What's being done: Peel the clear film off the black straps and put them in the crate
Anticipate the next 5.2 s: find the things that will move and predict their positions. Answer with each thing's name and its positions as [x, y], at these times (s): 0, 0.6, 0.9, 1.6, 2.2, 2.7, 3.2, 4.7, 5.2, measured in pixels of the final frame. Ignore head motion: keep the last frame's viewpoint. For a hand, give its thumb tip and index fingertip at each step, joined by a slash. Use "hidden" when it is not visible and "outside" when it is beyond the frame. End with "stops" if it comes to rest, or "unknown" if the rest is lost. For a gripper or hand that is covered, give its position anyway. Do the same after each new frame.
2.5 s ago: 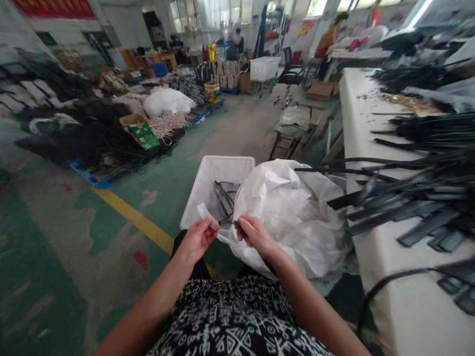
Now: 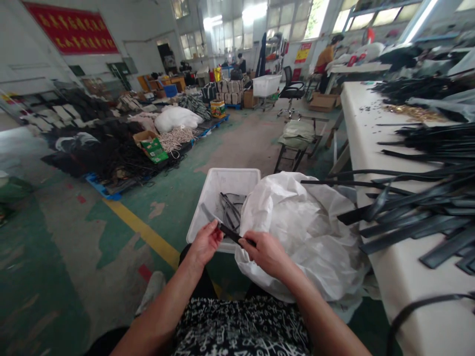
black strap: [230, 233] [233, 233] [234, 231] [232, 234] [237, 204] hidden hidden hidden hidden
clear film sleeve: [209, 215] [219, 212] [222, 220] [214, 218] [233, 194] hidden hidden hidden hidden
black strap: hidden hidden hidden hidden [318, 288] [317, 284] [316, 278] [320, 270] [263, 269]
clear film sleeve: hidden hidden hidden hidden hidden hidden hidden [223, 222] [249, 251]
left hand: [220, 223]/[218, 226] [226, 225]/[224, 227] [227, 224]/[224, 226] [222, 223]/[219, 224] [237, 194]/[232, 194] [252, 241]/[254, 239] outside [224, 235]/[220, 243] [257, 254]/[258, 254]
right hand: [238, 239]/[243, 249] [241, 235]/[243, 246] [240, 234]/[243, 244] [244, 240]/[246, 253] [298, 219]/[295, 226] [276, 249]/[276, 251] [289, 224]/[292, 233] [328, 204]/[306, 204] [244, 213]/[231, 208]

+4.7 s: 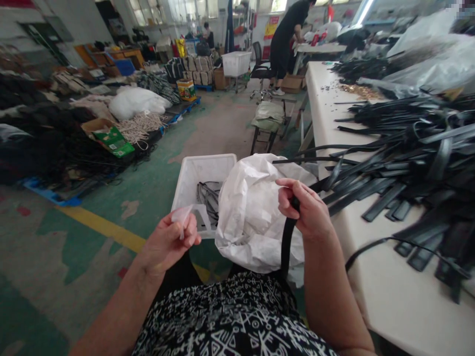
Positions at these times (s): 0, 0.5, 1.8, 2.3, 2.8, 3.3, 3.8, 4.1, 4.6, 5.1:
black strap: [286, 242] [234, 253] [206, 222] [204, 207] [204, 229] [193, 210] [206, 229] [202, 232] [205, 229] [211, 218]
clear film sleeve: [189, 214] [222, 238] [189, 211] [194, 199] [183, 217] [154, 179] [191, 214] [185, 213] [193, 213] [195, 211]
left hand: [189, 228]/[189, 236] [231, 238]/[233, 238] [194, 213]/[196, 213] [202, 210]/[206, 211] [190, 217]/[196, 215] [173, 183]/[177, 186] [205, 219]/[205, 219] [199, 217]/[200, 217] [201, 216]/[203, 216] [208, 214]/[211, 215]
right hand: [292, 181]/[274, 183] [213, 201]/[201, 197] [217, 227]/[211, 214] [217, 217]/[211, 200] [218, 233]/[208, 223] [211, 226]/[216, 241] [211, 233]/[216, 240] [210, 238]/[215, 246] [213, 232]/[216, 239] [212, 224]/[214, 231]

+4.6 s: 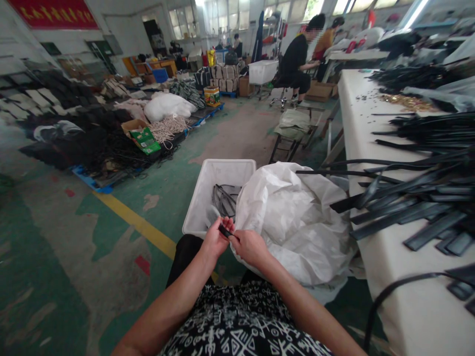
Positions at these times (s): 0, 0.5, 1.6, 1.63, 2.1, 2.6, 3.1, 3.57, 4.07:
black strap: [225, 230] [231, 221] [230, 210] [230, 207] [240, 186] hidden hidden hidden hidden
clear film sleeve: [214, 213] [217, 211] [235, 214] [235, 213] [237, 173] hidden hidden hidden hidden
left hand: [220, 217]/[222, 218] [227, 216]/[230, 218] [236, 197]/[236, 201] [236, 192]/[235, 196] [250, 200]/[250, 198] outside [254, 262]/[250, 271] [247, 235]/[255, 239] [248, 246]/[247, 250]
right hand: [232, 235]/[234, 242] [232, 227]/[232, 234] [266, 218]/[261, 224] [271, 218]/[268, 224] [291, 216]/[296, 228] [299, 212]/[295, 216] [277, 222]/[273, 220] [253, 260]/[249, 213] [246, 263]/[241, 224]

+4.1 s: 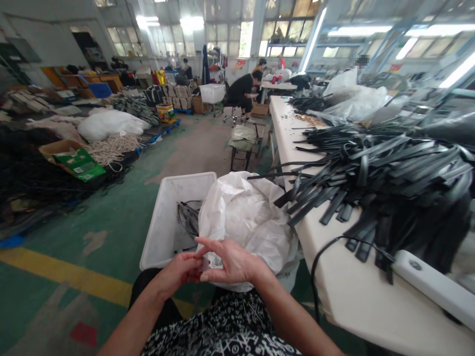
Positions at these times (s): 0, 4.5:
clear film sleeve: [210, 262] [199, 253]
right hand: [201, 280]/[194, 240] [151, 239]/[162, 229]

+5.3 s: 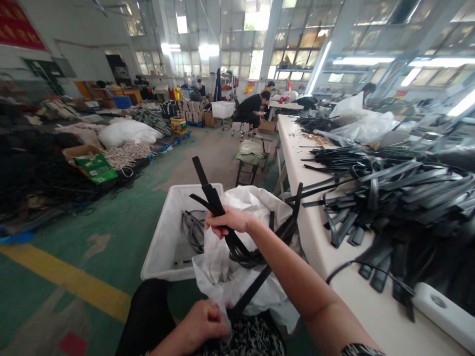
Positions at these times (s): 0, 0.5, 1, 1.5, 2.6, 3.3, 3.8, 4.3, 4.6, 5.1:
bunch of black straps: [226, 229] [231, 247] [229, 255] [225, 261] [210, 273] [215, 253] [208, 250] [188, 273] [188, 278] [185, 276]
clear film sleeve: [221, 316] [199, 283] [172, 253] [169, 252] hidden [161, 242] [148, 239] outside [84, 249] [144, 266]
black strap: hidden hidden [195, 255] [191, 259] [181, 269] [179, 254] [168, 254] [99, 275] [146, 289] [162, 278]
left hand: [225, 333]/[222, 337] [206, 297]/[206, 304] [174, 250]/[177, 252] [173, 255]/[176, 254] unknown
right hand: [206, 224]/[209, 230] [211, 245]/[211, 252] [210, 256]/[216, 264] [209, 262]/[215, 267] [206, 272]/[201, 271] [203, 258]/[208, 264] [199, 257]/[206, 263] [168, 286]/[174, 291] [174, 286]/[181, 290] [175, 280]/[181, 285]

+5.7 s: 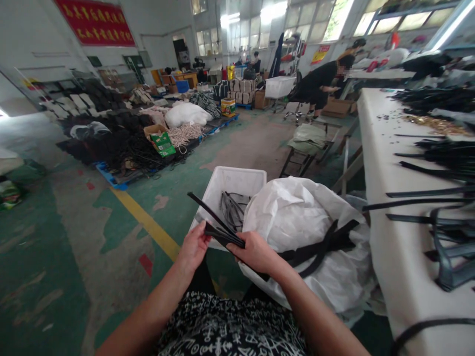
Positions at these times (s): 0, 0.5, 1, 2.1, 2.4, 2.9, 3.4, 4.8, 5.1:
bunch of black straps: [240, 243] [249, 236] [380, 226] [451, 253] [328, 225] [247, 234] [253, 225] [253, 231] [251, 234]
clear film sleeve: [200, 218] [214, 208] [230, 182] hidden hidden hidden hidden hidden hidden
black strap: [215, 233] [231, 234] [226, 206] hidden hidden hidden hidden hidden hidden
clear film sleeve: hidden hidden hidden [254, 243] [233, 232] [214, 241] [237, 238] [211, 229] [216, 229]
left hand: [212, 227]/[211, 227] [225, 224]/[224, 225] [238, 179]/[233, 181] [260, 240]/[259, 245] [222, 224]/[222, 230] [218, 224]/[215, 225] [240, 258]/[242, 261] [211, 227]/[209, 229] [215, 228]/[213, 230]
right hand: [228, 242]/[232, 251] [241, 238]/[242, 247] [357, 206]/[352, 214] [434, 229]/[424, 235] [301, 220]/[289, 221] [234, 244]/[240, 248] [240, 230]/[246, 236] [239, 231]/[245, 240] [238, 232]/[243, 241]

